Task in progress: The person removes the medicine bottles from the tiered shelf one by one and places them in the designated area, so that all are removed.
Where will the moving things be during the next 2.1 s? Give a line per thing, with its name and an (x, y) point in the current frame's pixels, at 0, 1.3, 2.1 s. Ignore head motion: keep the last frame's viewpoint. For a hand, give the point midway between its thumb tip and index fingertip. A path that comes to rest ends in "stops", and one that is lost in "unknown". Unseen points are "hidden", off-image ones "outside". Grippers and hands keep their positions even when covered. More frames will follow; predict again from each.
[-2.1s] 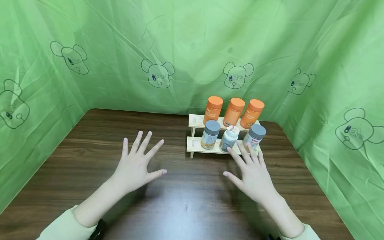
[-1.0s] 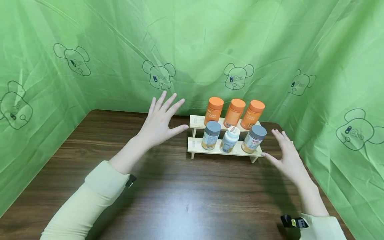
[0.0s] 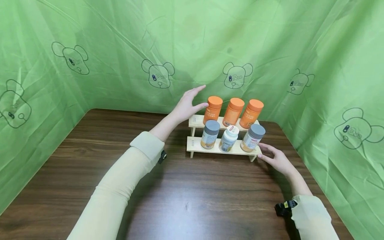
orange medicine bottle: (213, 110) (211, 110) (198, 104)
left hand: (206, 94) (214, 100) (201, 93)

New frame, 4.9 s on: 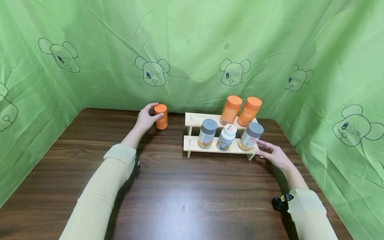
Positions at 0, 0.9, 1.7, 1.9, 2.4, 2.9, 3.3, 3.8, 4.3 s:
left hand: (158, 108) (163, 100) (178, 93) (185, 92) (204, 88) (221, 90) (230, 90) (235, 97) (234, 101)

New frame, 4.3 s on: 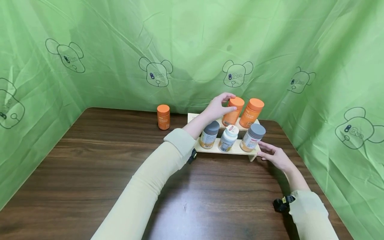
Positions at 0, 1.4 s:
orange medicine bottle: (233, 111) (228, 105)
left hand: (236, 102) (230, 94)

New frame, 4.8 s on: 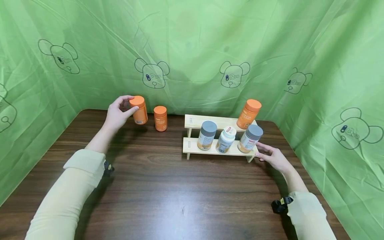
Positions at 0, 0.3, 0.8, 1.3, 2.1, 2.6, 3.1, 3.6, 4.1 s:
orange medicine bottle: (139, 110) (141, 114) (143, 119) stops
left hand: (133, 102) (135, 106) (138, 110) (138, 111) (143, 106) (150, 101) (159, 97) (175, 95) (196, 92)

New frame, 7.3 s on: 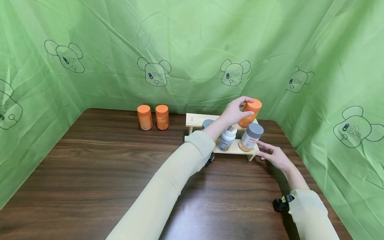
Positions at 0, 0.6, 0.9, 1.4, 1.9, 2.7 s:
orange medicine bottle: (250, 113) (250, 114) (249, 115) (248, 111) (240, 108) (227, 103)
left hand: (254, 106) (254, 107) (254, 108) (252, 103) (244, 98) (231, 92)

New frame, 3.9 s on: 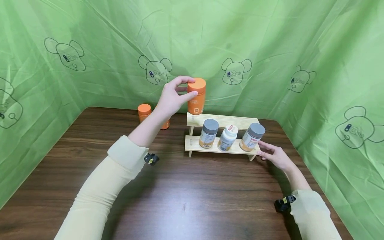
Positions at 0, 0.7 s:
orange medicine bottle: (196, 96) (171, 98)
left hand: (195, 86) (167, 87)

